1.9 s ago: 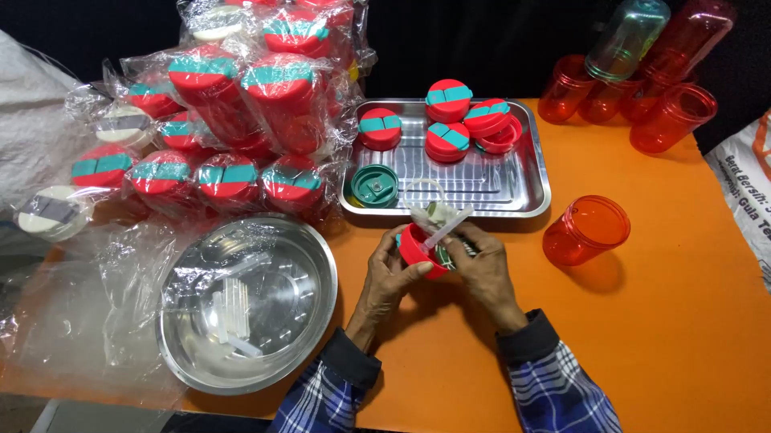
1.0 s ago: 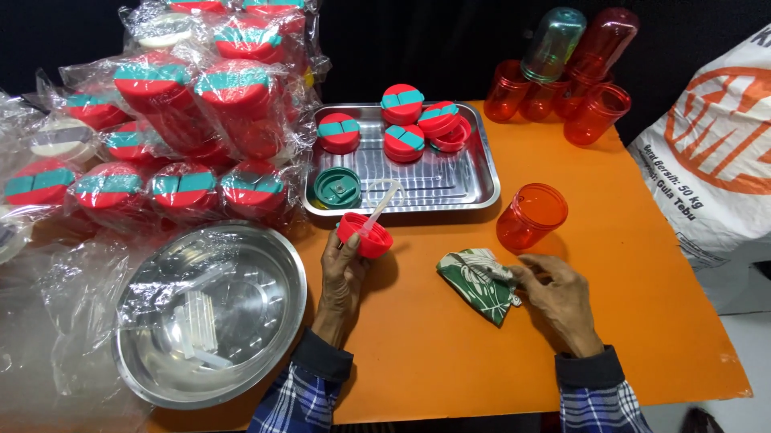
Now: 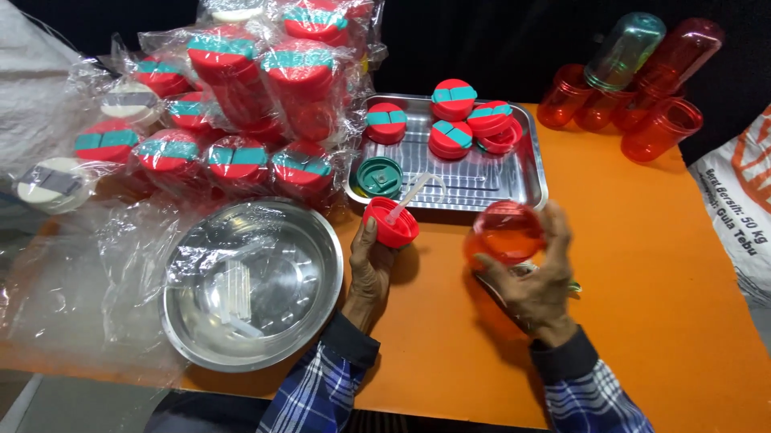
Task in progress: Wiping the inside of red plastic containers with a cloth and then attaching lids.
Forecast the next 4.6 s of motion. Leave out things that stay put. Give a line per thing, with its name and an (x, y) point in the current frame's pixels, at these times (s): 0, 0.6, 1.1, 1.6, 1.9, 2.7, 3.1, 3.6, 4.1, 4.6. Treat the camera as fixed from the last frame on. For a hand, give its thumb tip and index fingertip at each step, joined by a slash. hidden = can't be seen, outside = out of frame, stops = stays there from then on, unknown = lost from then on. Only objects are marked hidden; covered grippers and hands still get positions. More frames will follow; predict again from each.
red and teal lid with straw: (390, 223) (381, 223) (376, 216) (428, 192) (454, 204) (450, 213) (446, 213) (440, 217) (441, 216) (432, 220)
translucent red container: (504, 238) (452, 240) (444, 238) (443, 237) (451, 249) (451, 254) (446, 252) (430, 250) stops
left hand: (368, 219)/(380, 205) (352, 218)/(369, 203) (361, 218)/(360, 192) (458, 224)/(409, 140) (471, 240)/(451, 154) (464, 250)/(452, 173) (468, 253)/(435, 165) (456, 249)/(420, 197) stops
right hand: (474, 257)/(550, 202) (427, 264)/(478, 205) (416, 263)/(458, 210) (418, 263)/(460, 210) (418, 257)/(460, 209) (425, 261)/(459, 218) (435, 259)/(456, 218) (457, 265)/(451, 220) (425, 251)/(450, 188) (432, 245)/(414, 190)

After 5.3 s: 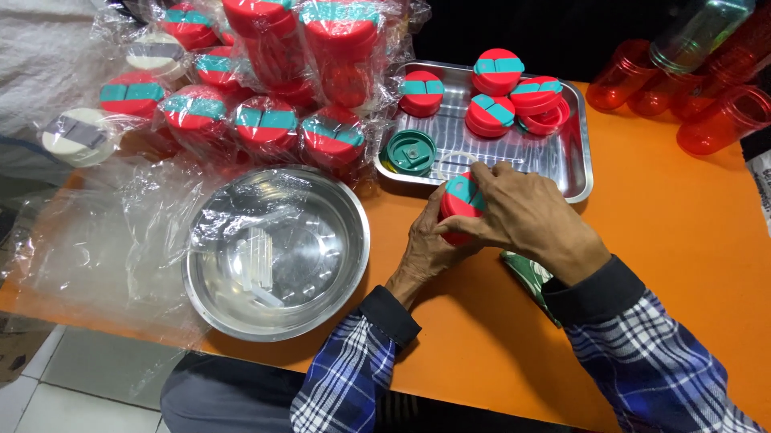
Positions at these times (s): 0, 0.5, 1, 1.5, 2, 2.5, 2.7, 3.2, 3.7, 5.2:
red and teal lid with straw: (464, 198) (464, 202) (465, 211) (463, 209) (468, 212) (465, 209) (467, 210) (469, 209) (471, 206) (514, 199)
translucent red container: (455, 235) (459, 237) (455, 237) (453, 235) (453, 237) (453, 235) (453, 235) (453, 237) (458, 239) (472, 246)
left hand: (474, 223)/(441, 177) (488, 239)/(457, 189) (489, 240)/(456, 191) (485, 239)/(452, 194) (489, 243)/(456, 191) (486, 245)/(453, 192) (486, 244)/(452, 193) (485, 244)/(452, 194) (486, 248)/(451, 193) (451, 303)/(443, 272)
right hand: (447, 228)/(479, 183) (450, 230)/(487, 189) (471, 242)/(463, 177) (469, 238)/(441, 179) (478, 251)/(455, 160) (458, 246)/(472, 178) (456, 257)/(457, 159) (455, 250)/(480, 153) (452, 251)/(519, 165) (462, 259)/(507, 233)

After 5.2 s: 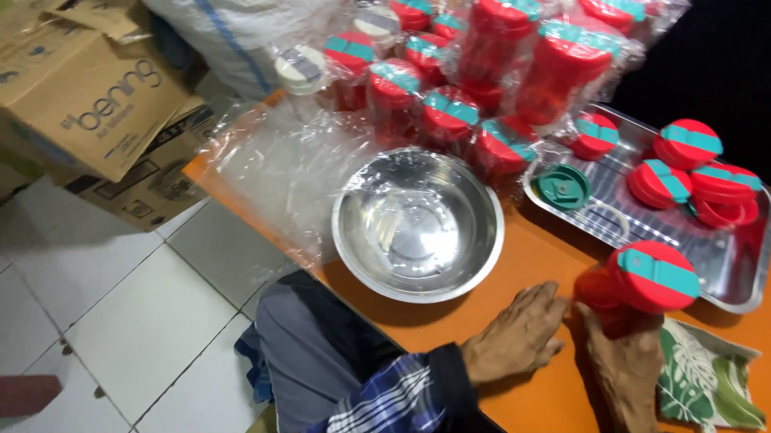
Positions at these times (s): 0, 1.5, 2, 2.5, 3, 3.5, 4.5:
red and teal lid with straw: (654, 275) (637, 275) stops
translucent red container: (612, 300) (593, 293) stops
clear plastic bag: hidden (269, 167) (220, 113) (202, 89) (224, 95) (527, 276) (570, 365)
left hand: (559, 343)/(563, 311) (218, 164)/(208, 157) (200, 143)/(195, 145) (172, 111)/(165, 115) (231, 120)/(235, 113) (476, 347)/(471, 281) (517, 359)/(537, 300)
right hand: (581, 308)/(640, 306) (277, 290)/(304, 243) (289, 255)/(291, 194) (322, 217)/(338, 198) (397, 196)/(375, 163) (589, 265)/(590, 221) (665, 339)/(649, 334)

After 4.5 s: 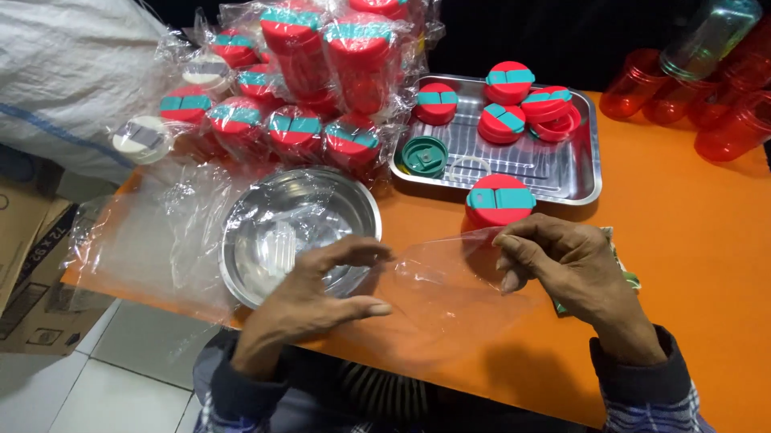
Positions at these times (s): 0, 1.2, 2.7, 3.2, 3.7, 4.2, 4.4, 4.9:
red and teal lid with straw: (500, 200) (500, 200) (500, 200) (500, 200) (496, 200) (577, 156) (525, 162) (491, 197)
translucent red container: (484, 238) (484, 238) (484, 238) (484, 238) (481, 226) (521, 194) (486, 214) (484, 242)
clear plastic bag: (452, 295) (449, 318) (452, 337) (437, 347) (418, 331) (425, 332) (436, 328) (455, 313)
left hand: (389, 309)/(394, 253) (412, 288)/(412, 255) (451, 302)/(457, 269) (436, 315)/(432, 321) (420, 270)/(419, 270) (425, 261)/(430, 262) (435, 260)/(435, 263) (479, 264)/(464, 231)
right hand: (507, 240)/(497, 242) (501, 261)/(494, 244) (515, 260)/(499, 257) (507, 250)/(520, 195) (482, 241)/(491, 171) (544, 169)/(570, 134) (484, 183)/(528, 133) (465, 217)/(506, 181)

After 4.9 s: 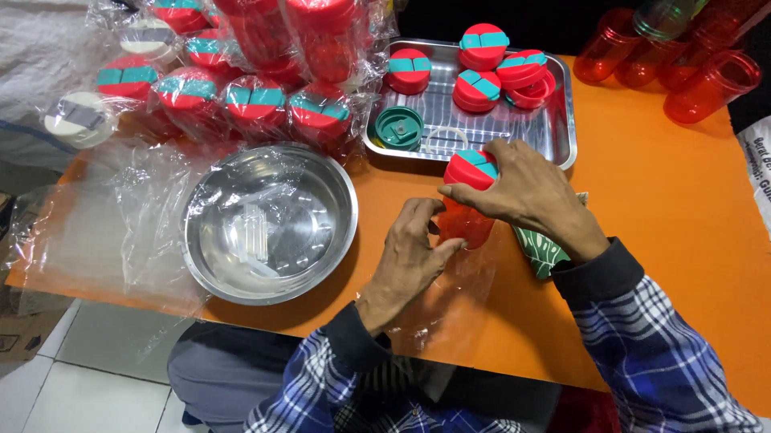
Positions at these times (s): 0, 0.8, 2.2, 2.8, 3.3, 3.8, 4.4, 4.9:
red and teal lid with straw: (472, 172) (470, 188) (444, 212) (446, 221) (453, 212) (463, 214) (451, 215) (451, 215)
translucent red container: (465, 219) (449, 228) (433, 245) (433, 250) (442, 242) (447, 246) (442, 249) (442, 249)
clear plastic bag: (440, 295) (432, 289) (440, 240) (438, 241) (448, 238) (444, 245) stops
left hand: (462, 243)/(445, 210) (476, 247)/(424, 173) (454, 260)/(413, 174) (450, 269)/(401, 176) (461, 250)/(464, 190) (461, 252)/(460, 187) (408, 253)/(417, 201) (414, 233)/(404, 201)
right hand: (447, 195)/(487, 155) (445, 219)/(482, 167) (466, 186)/(448, 167) (474, 193)/(452, 184) (472, 194)/(473, 195) (491, 200)/(479, 202) (501, 202)/(488, 197) (491, 208)/(484, 184)

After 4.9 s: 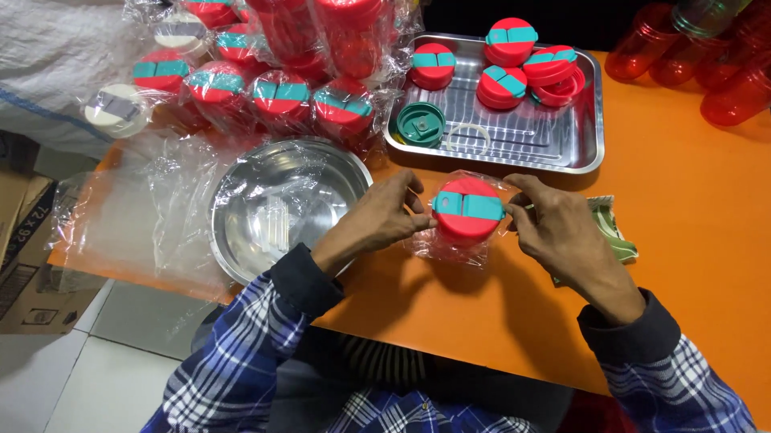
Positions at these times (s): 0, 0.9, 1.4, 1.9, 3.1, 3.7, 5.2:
red and teal lid with straw: (467, 208) (467, 210) (464, 209) (465, 210) (478, 236) (472, 236) (472, 232)
translucent red container: (457, 242) (452, 241) (447, 240) (456, 240) (469, 267) (468, 265) (454, 253)
clear plastic bag: (458, 235) (448, 232) (446, 231) (458, 234) (475, 244) stops
left hand: (430, 226)/(421, 194) (434, 206)/(424, 218) (404, 209)/(408, 215) (461, 242)/(473, 184) (447, 224)/(421, 218) (465, 267)/(457, 168) (448, 256)/(449, 230)
right hand: (509, 204)/(503, 179) (489, 216)/(463, 209) (480, 220)/(466, 212) (493, 237)/(469, 223) (575, 244)/(570, 234) (494, 252)/(500, 241) (487, 278)/(485, 237)

